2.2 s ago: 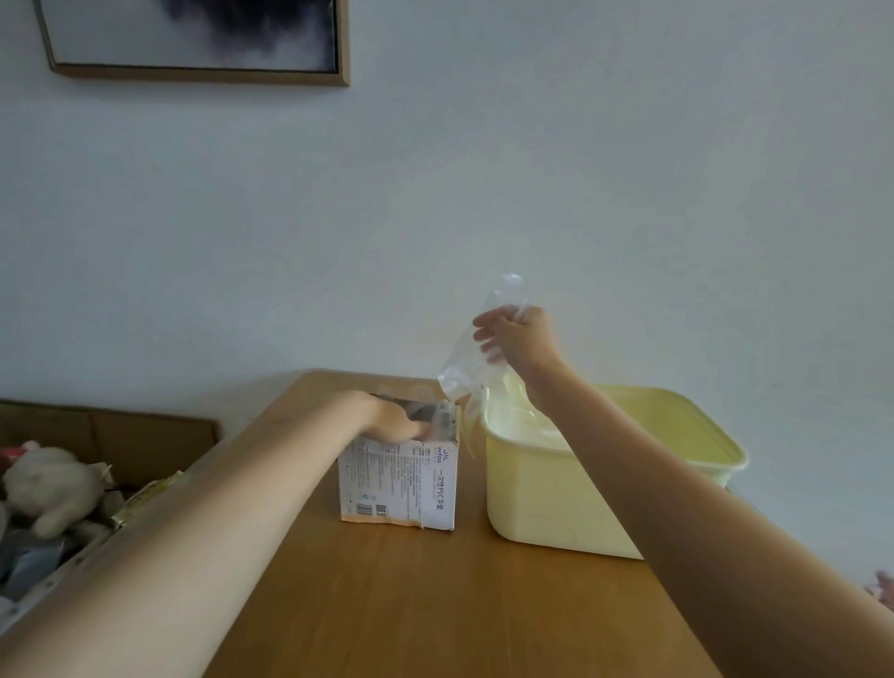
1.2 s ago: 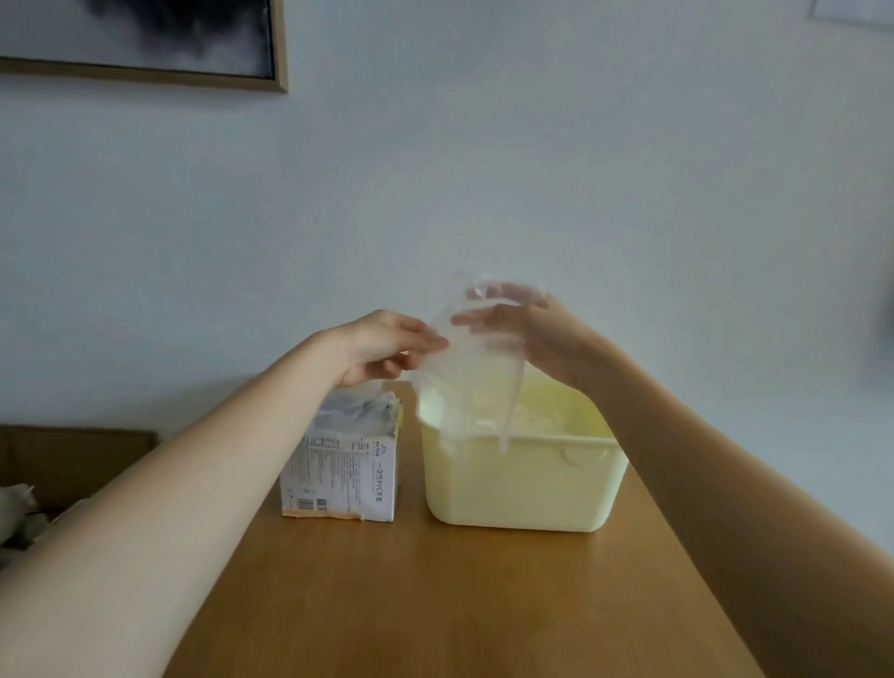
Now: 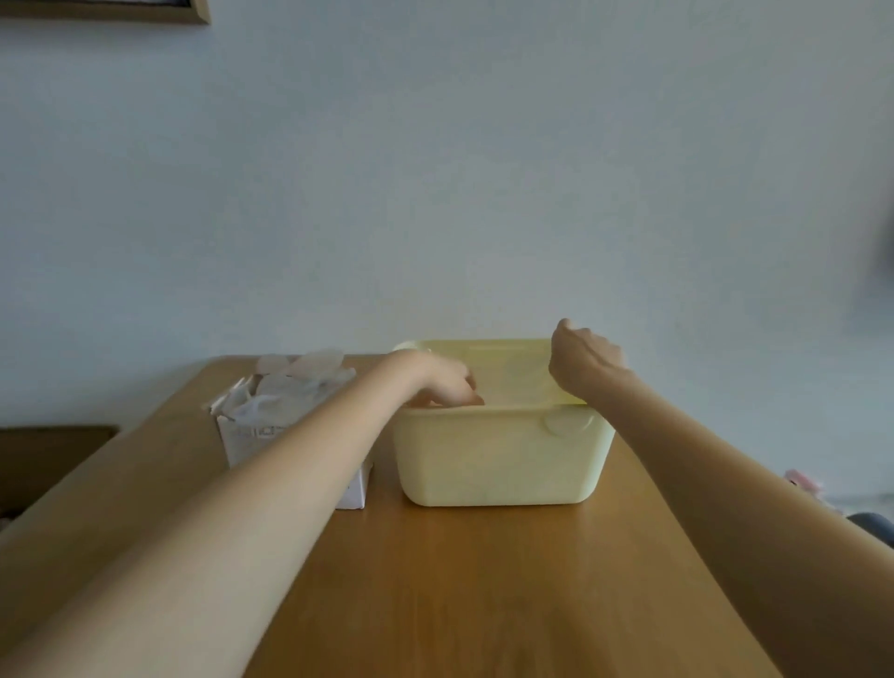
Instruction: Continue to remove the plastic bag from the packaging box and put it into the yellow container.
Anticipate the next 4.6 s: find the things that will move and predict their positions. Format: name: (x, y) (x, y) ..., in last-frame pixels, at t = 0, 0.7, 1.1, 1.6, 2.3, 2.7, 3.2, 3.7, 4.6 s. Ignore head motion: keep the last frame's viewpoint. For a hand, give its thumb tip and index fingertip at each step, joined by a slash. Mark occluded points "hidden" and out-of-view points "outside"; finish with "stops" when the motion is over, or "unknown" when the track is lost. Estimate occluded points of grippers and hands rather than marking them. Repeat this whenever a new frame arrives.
clear plastic glove: hidden hidden (294, 402) (267, 371) (308, 350) (389, 353) (378, 360) (346, 330) (426, 310)
left hand: (483, 402)/(470, 389) (471, 389)/(470, 379) (323, 384)/(325, 372) (265, 333)/(252, 362) (271, 288)/(290, 301) (275, 249)/(300, 303) (287, 313)/(295, 307) (320, 303)/(323, 304) (297, 265)/(290, 295)
right hand: (576, 350)/(567, 340) (517, 411)/(522, 400) (325, 388)/(326, 369) (265, 455)/(294, 439) (296, 304)/(318, 314) (374, 269)/(376, 280) (376, 301)/(374, 316) (375, 296)/(373, 313) (543, 304)/(548, 320)

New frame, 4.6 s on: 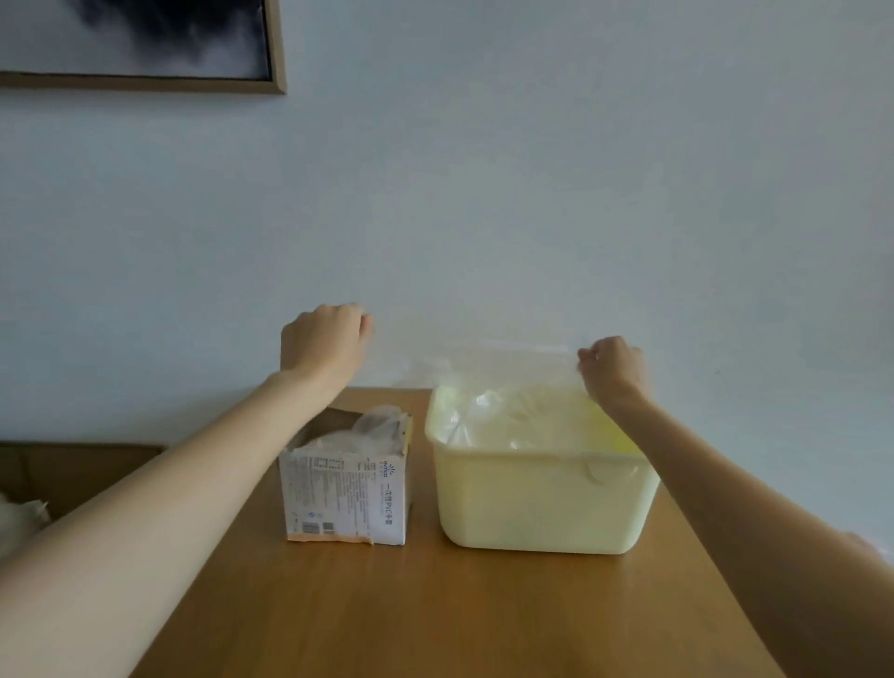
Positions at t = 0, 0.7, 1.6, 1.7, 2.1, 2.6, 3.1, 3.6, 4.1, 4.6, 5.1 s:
clear plastic glove: (472, 352) (539, 423) hidden hidden hidden hidden hidden hidden hidden hidden hidden
clear plastic glove: hidden hidden hidden hidden (372, 425) (362, 406) (365, 400) (387, 336) (439, 361) (437, 331) (482, 381)
left hand: (358, 308)/(349, 335) (489, 455)/(505, 432) (433, 369)/(442, 369) (398, 396)/(390, 397) (377, 421)/(370, 412) (363, 434)/(353, 449) (370, 426)/(358, 439) (369, 397)/(361, 376) (442, 342)/(442, 356) (452, 341)/(443, 347) (386, 309)/(380, 311)
right hand: (584, 350)/(589, 365) (558, 357)/(563, 343) (471, 391)/(471, 381) (417, 396)/(418, 389) (380, 408)/(383, 407) (392, 365)/(372, 377) (347, 394)/(372, 396) (446, 285)/(435, 287) (436, 292)/(421, 302) (492, 296)/(485, 322) (593, 358)/(571, 366)

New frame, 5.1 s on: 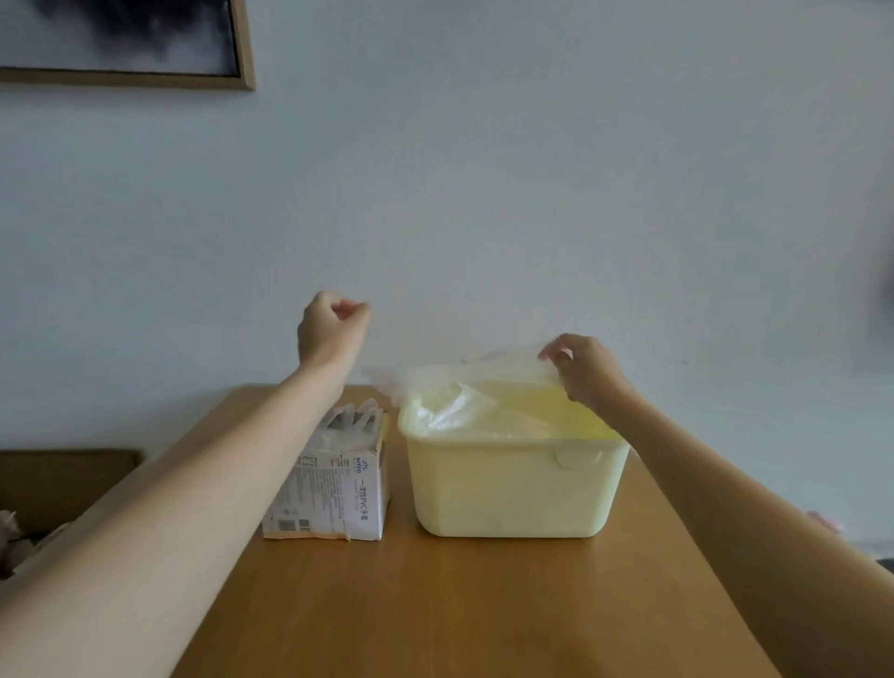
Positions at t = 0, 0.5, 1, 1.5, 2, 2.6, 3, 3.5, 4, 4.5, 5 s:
clear plastic glove: (454, 375) (515, 403) (497, 426) hidden hidden hidden hidden hidden hidden hidden hidden
clear plastic glove: hidden hidden hidden (329, 425) (298, 432) (297, 350) (357, 340) (440, 369) (475, 409) (504, 417) hidden
left hand: (358, 305)/(351, 308) (466, 439)/(481, 419) (470, 450)/(471, 440) (339, 396)/(357, 398) (297, 412)/(292, 424) (262, 282)/(265, 286) (285, 273)/(286, 277) (409, 329)/(399, 337) (471, 365)/(480, 355) (480, 454)/(493, 438) (419, 376)/(434, 380)
right hand: (561, 350)/(540, 358) (563, 385)/(558, 363) (521, 451)/(516, 437) (373, 393)/(367, 398) (311, 426)/(300, 422) (258, 448)/(274, 443) (381, 292)/(381, 303) (420, 290)/(431, 294) (519, 368)/(522, 368) (518, 446)/(512, 423) (455, 389)/(458, 389)

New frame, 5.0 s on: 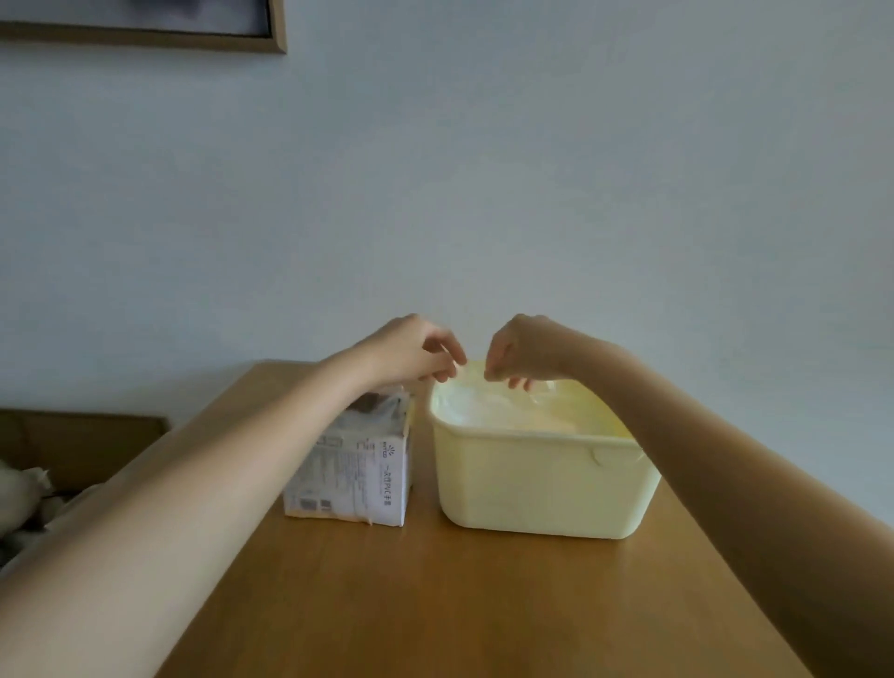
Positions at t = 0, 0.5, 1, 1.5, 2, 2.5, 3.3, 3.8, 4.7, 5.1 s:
clear plastic glove: hidden (365, 387) (372, 373) (450, 323) (444, 357) (455, 345) (529, 395) (530, 413) hidden hidden
clear plastic glove: hidden hidden hidden hidden hidden hidden hidden (341, 399) (341, 399) (318, 397)
left hand: (449, 361)/(465, 366) (339, 387)/(360, 379) (370, 415)/(366, 419) (377, 347)/(390, 333) (457, 310)/(452, 320) (440, 290)/(423, 301) (525, 418)/(533, 366) (478, 432)/(508, 393) (405, 367)/(418, 362) (315, 380)/(355, 368)
right hand: (486, 376)/(489, 376) (365, 404)/(397, 390) (391, 322)/(385, 331) (499, 202)/(489, 209) (435, 309)/(443, 309) (477, 272)/(481, 281) (587, 360)/(593, 362) (540, 396)/(537, 363) (463, 366)/(459, 361) (317, 407)/(332, 410)

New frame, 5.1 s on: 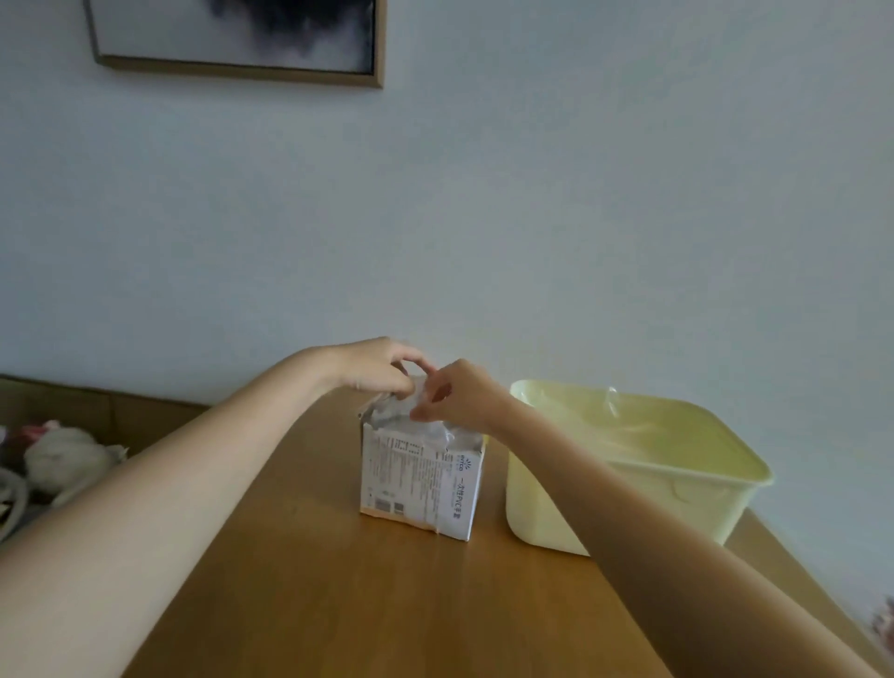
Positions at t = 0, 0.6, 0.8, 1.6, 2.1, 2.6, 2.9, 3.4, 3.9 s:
clear plastic glove: (408, 405) (432, 374) (451, 362) (502, 370) (590, 386) (611, 432) (595, 439) (592, 441) hidden
left hand: (404, 388)/(440, 381) (446, 337)/(422, 347) (447, 325)/(410, 331) (479, 287)/(465, 271) (539, 308)/(532, 300) (557, 449)/(575, 412) (560, 446)/(570, 427) (557, 448)/(565, 435) (436, 412)/(459, 423)
right hand: (406, 414)/(422, 419) (463, 327)/(468, 328) (484, 329)/(486, 335) (568, 309)/(572, 314) (664, 359)/(663, 368) (646, 391)/(668, 378) (637, 476)/(608, 432) (632, 473)/(613, 444) (466, 414)/(495, 416)

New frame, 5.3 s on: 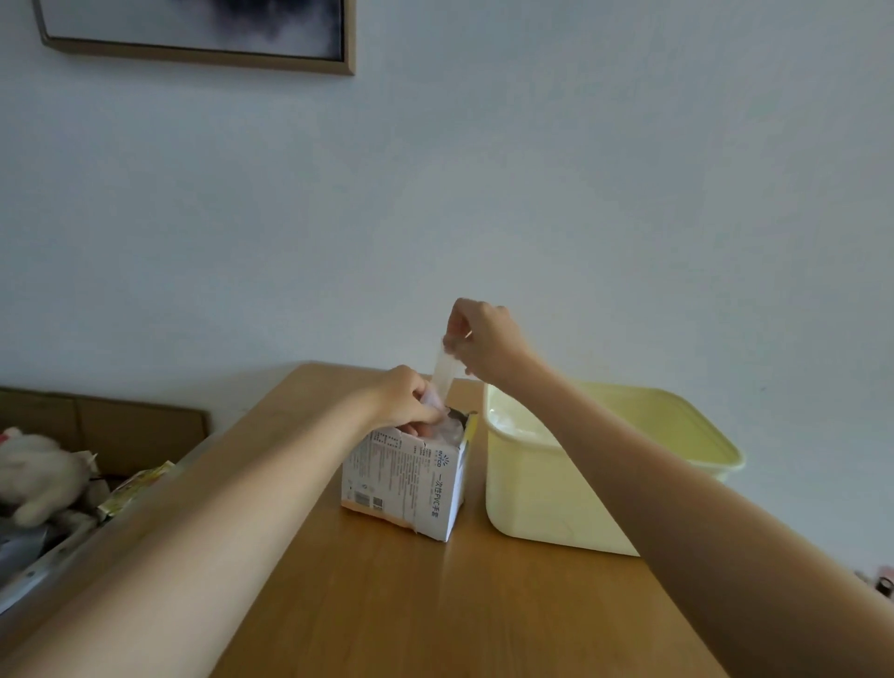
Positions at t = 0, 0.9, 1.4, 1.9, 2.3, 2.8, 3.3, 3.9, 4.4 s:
clear plastic glove: (443, 380) (482, 342) (504, 352) (502, 329) (521, 332) (539, 373) (584, 418) (568, 428) hidden
white cardboard packaging box: (405, 475) (404, 475) (428, 475) stops
left hand: (446, 414)/(439, 417) (421, 430)/(424, 428) (515, 286)/(526, 333) (494, 308)/(487, 319) (448, 334)/(445, 337) (518, 330)/(508, 349) (599, 386)/(579, 360) (527, 434)/(541, 418) (537, 407)/(544, 410)
right hand: (452, 334)/(450, 340) (526, 262)/(516, 263) (507, 263)/(519, 275) (518, 328)/(514, 340) (605, 304)/(581, 307) (551, 285)/(560, 295) (650, 360)/(652, 371) (609, 467)/(592, 435) (576, 437)/(569, 397)

